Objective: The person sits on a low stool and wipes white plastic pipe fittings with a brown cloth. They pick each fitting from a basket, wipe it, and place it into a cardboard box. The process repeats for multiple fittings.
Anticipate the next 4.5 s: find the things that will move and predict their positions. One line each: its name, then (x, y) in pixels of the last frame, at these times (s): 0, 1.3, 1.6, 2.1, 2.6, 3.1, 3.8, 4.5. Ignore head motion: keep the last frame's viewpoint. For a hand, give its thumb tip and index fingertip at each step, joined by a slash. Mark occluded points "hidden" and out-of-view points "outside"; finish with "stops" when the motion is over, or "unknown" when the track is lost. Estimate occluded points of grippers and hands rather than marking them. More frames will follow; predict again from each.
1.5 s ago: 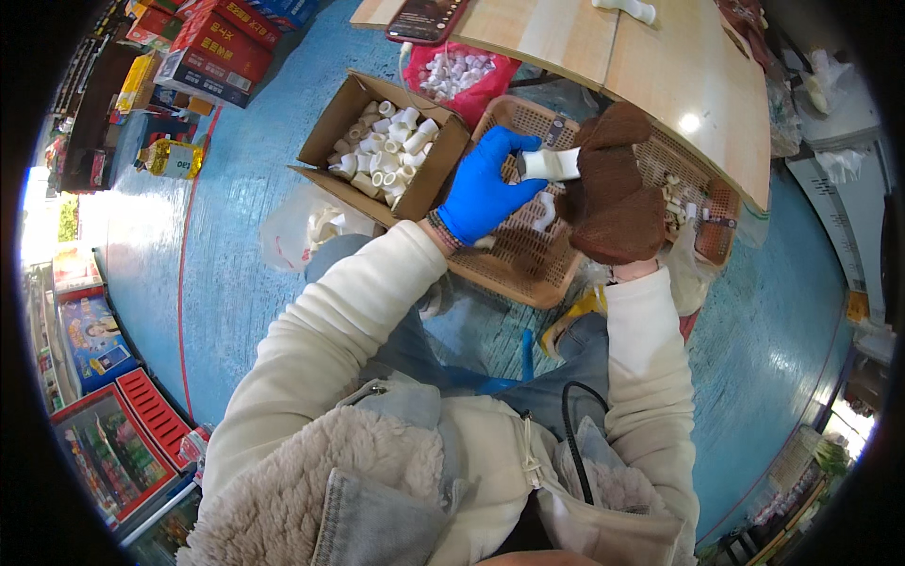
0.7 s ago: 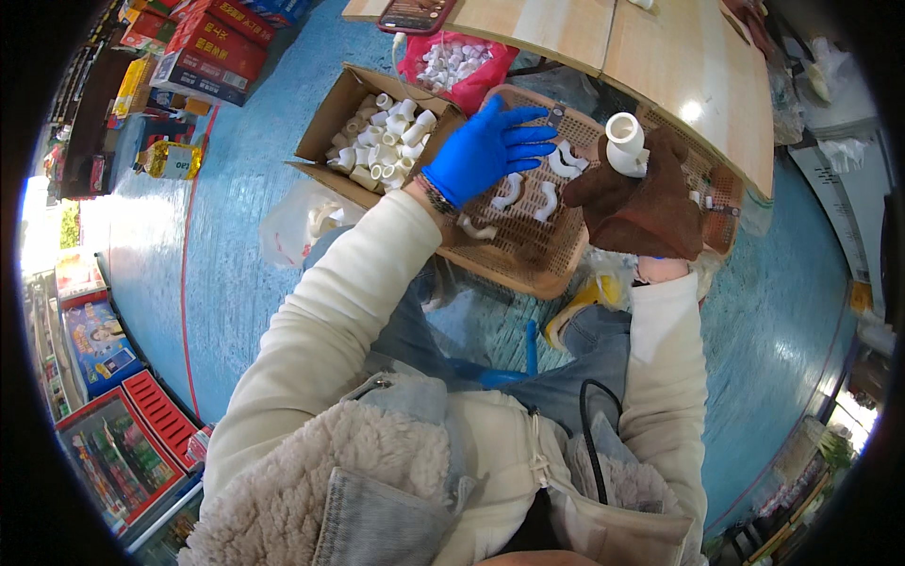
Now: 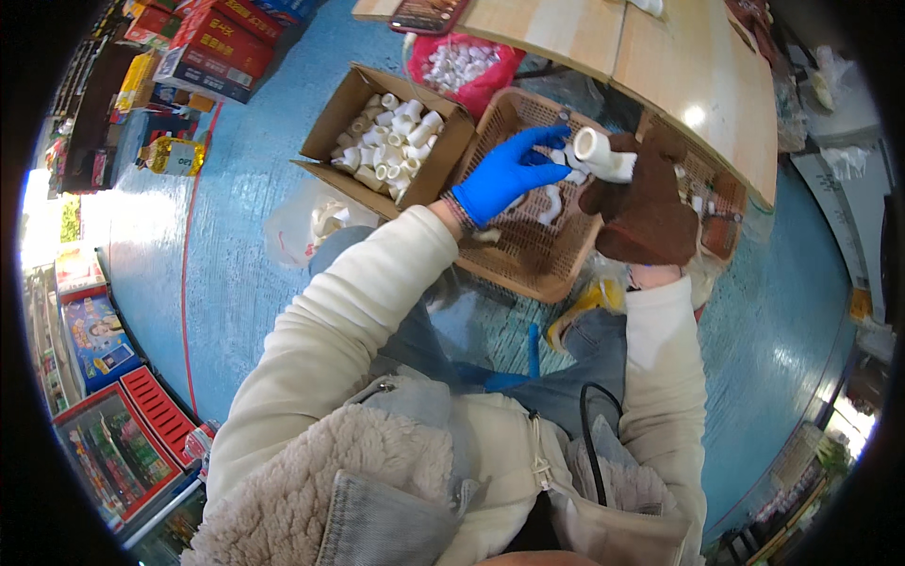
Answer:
brown cloth: (645, 209) (632, 200) (632, 204) (650, 199) (625, 204) (651, 207) (646, 202) (598, 203)
white curved pipe fitting: (602, 156) (582, 187) (587, 193) (617, 176) (614, 147) (654, 159) (632, 167) (596, 119)
left hand: (564, 173)/(563, 128) (568, 180)/(570, 144) (575, 194)/(571, 159) (574, 172)/(599, 201) (595, 177)/(581, 140) (563, 177)/(568, 168) (569, 179)/(588, 169) (573, 187)/(580, 148)
right hand: (613, 197)/(624, 154) (586, 202)/(600, 146) (594, 201)/(607, 139) (605, 189)/(657, 122) (573, 193)/(616, 132) (616, 194)/(655, 116) (597, 199)/(643, 129) (552, 210)/(575, 173)

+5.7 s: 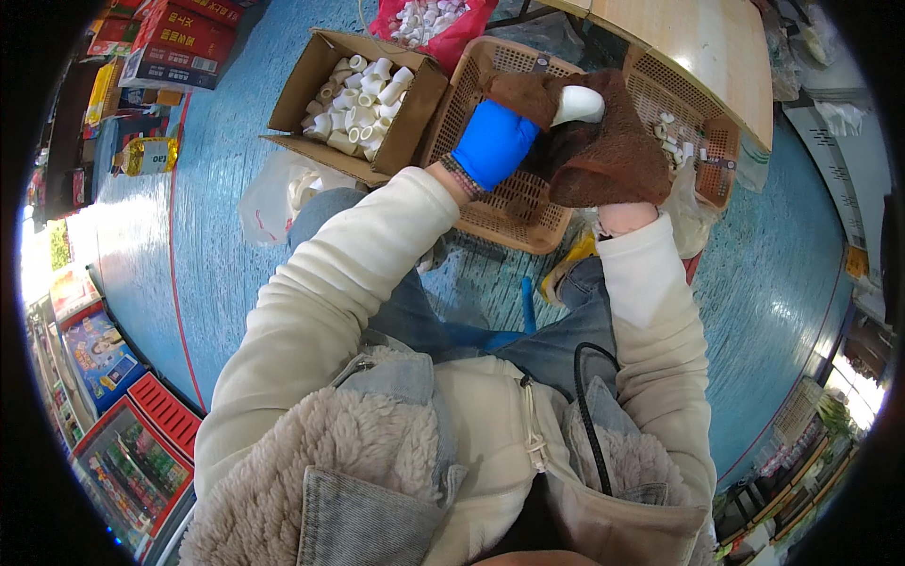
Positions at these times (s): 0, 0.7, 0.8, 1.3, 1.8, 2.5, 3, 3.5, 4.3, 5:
brown cloth: (594, 149) (582, 148) (582, 147) (583, 137) (573, 142) (599, 142) (617, 141) (612, 146) (590, 140) (592, 159)
white curved pipe fitting: (577, 105) (574, 109) (563, 95) (544, 83) (551, 82) (566, 97) (556, 118) (563, 105) (555, 86) (525, 113)
left hand: (536, 115)/(543, 96) (532, 111)/(532, 103) (526, 100)/(523, 89) (507, 77)/(514, 75) (515, 83)/(530, 66) (516, 109)/(524, 90) (543, 131)/(554, 100) (537, 123)/(538, 115) (500, 94)/(499, 74) (476, 123)/(501, 128)
right hand: (553, 139)/(584, 88) (551, 139)/(571, 88) (551, 142)/(570, 89) (555, 154)/(575, 101) (538, 133)/(571, 75) (563, 122)/(574, 71) (568, 122)/(575, 83) (564, 126)/(582, 84) (567, 124)/(583, 72) (549, 151)/(554, 78)

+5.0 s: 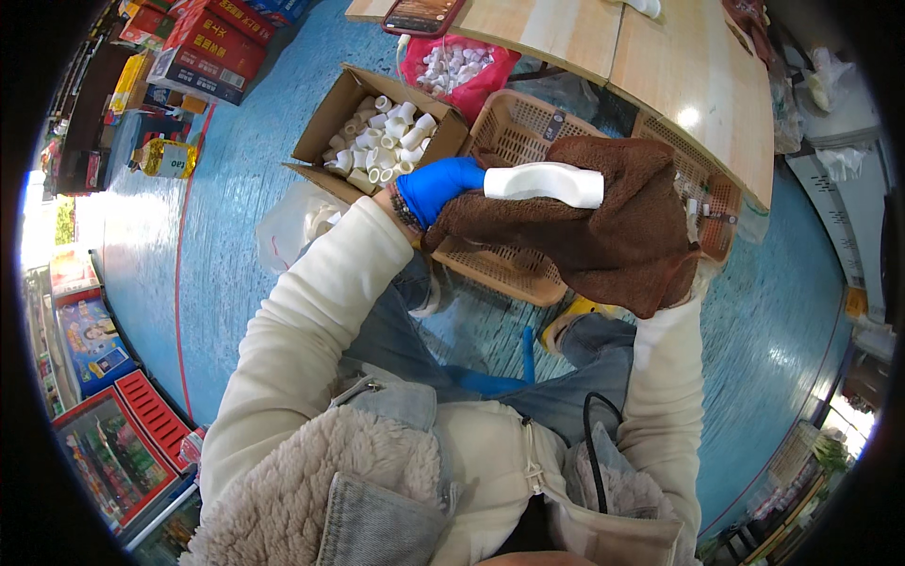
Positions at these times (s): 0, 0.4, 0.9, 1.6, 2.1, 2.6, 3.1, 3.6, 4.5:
brown cloth: (601, 226) (602, 214) (609, 221) (597, 219) (602, 191) (640, 213) (637, 187) (628, 200) (616, 192)
white curved pipe fitting: (544, 181) (558, 162) (555, 170) (555, 181) (593, 140) (586, 160) (561, 128) (581, 182) (568, 111)
left hand: (497, 183)/(519, 189) (520, 178)/(530, 154) (522, 183)/(532, 160) (513, 179)/(519, 162) (516, 158)/(535, 153) (522, 143)/(539, 152) (535, 162)/(528, 136) (573, 211)/(570, 172) (511, 118)/(554, 130)
right hand: (564, 221)/(576, 159) (552, 221)/(569, 166) (584, 233)/(584, 195) (571, 224)/(588, 172) (599, 212)/(610, 170) (609, 192)/(617, 177) (602, 193)/(598, 149) (583, 194)/(597, 154) (581, 190)/(566, 161)

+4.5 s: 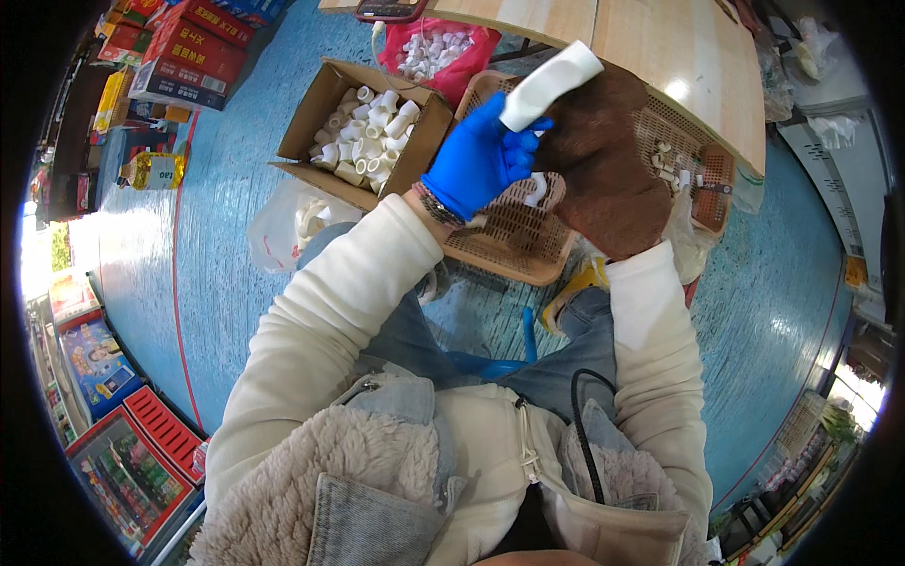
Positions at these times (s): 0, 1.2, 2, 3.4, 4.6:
brown cloth: (605, 163) (586, 166) (577, 186) (592, 144) (573, 174)
white curved pipe fitting: (550, 85) (558, 132) (550, 103) (536, 85) (510, 98)
left hand: (492, 95)/(537, 105) (540, 145)/(558, 165) (497, 120)/(544, 139) (495, 120)/(489, 86) (495, 96)/(517, 94)
right hand: (569, 164)/(552, 134) (545, 196)/(567, 136) (602, 164)/(610, 154) (672, 115)/(638, 95) (620, 125)/(619, 107)

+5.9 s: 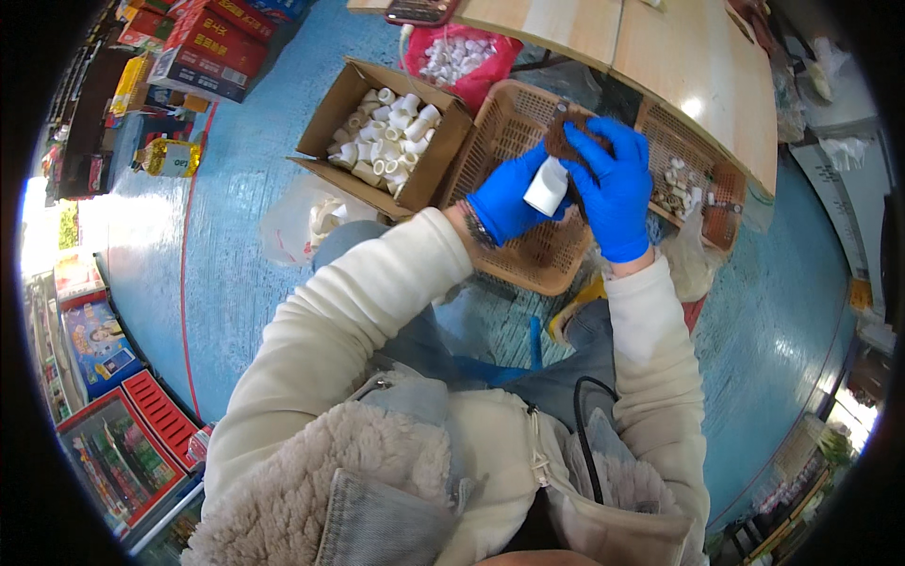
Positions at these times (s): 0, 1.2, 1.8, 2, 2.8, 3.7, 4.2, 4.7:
brown cloth: (568, 141) (602, 199) (676, 237) (677, 240) (669, 250) (607, 174) (594, 155) (639, 164)
white curved pipe fitting: hidden (563, 162) (563, 162) (563, 162) (563, 162) (520, 139) (496, 94) (529, 104)
left hand: (564, 176)/(573, 151) (315, 197)/(321, 189) (497, 188)/(489, 179) (482, 211)/(477, 205) (552, 153)/(540, 151) (488, 149)/(493, 95) (458, 100)/(449, 68) (491, 114)/(502, 108)
right hand: (572, 163)/(572, 130) (627, 153)/(627, 134) (720, 204)/(725, 186) (710, 226)/(716, 207) (688, 274)/(695, 253) (645, 152)/(646, 131) (657, 129)/(635, 117) (705, 157)/(683, 133)

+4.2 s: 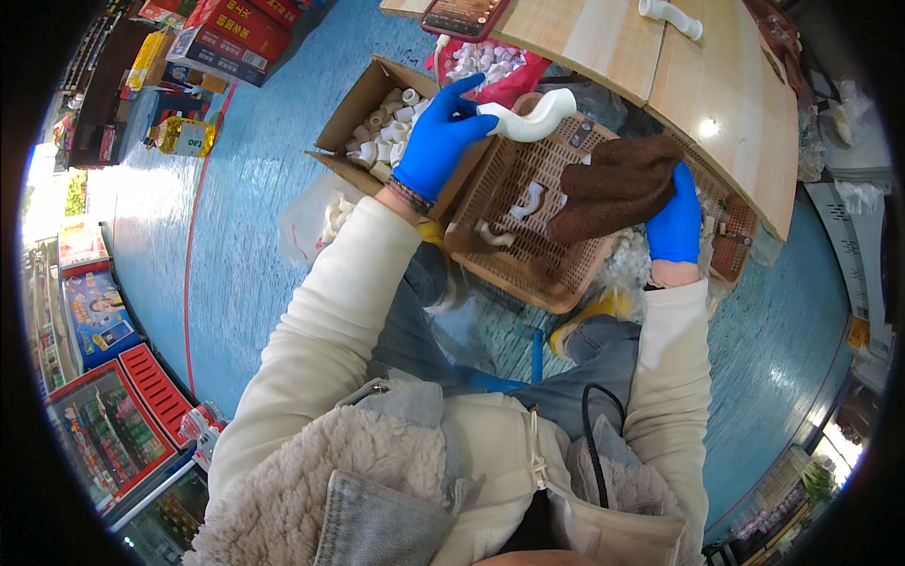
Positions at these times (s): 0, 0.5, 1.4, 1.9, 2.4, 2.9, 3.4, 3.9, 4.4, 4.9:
brown cloth: (617, 184) (662, 201) (656, 189) (626, 190) (654, 214) (657, 200) (631, 207) (635, 200) (635, 203) (632, 194)
white curved pipe fitting: (530, 120) (562, 132) (581, 127) (628, 151) (631, 218) (618, 214) (667, 158) (665, 161) (653, 165) (629, 151)
left hand: (489, 120)/(482, 83) (521, 136)/(532, 129) (547, 133)/(558, 123) (607, 208)/(616, 178) (591, 231)/(618, 215) (589, 217)/(614, 200) (575, 233)/(584, 220) (589, 171)/(612, 157) (562, 120)/(596, 135) (577, 145)/(583, 129)
right hand: (682, 166)/(661, 149) (726, 203)/(707, 175) (667, 217)/(663, 180) (616, 194)/(613, 172) (647, 191)/(648, 169) (641, 194)/(644, 172) (641, 185)/(648, 167) (654, 176)/(665, 160) (640, 177)/(653, 162) (623, 176)/(634, 159)

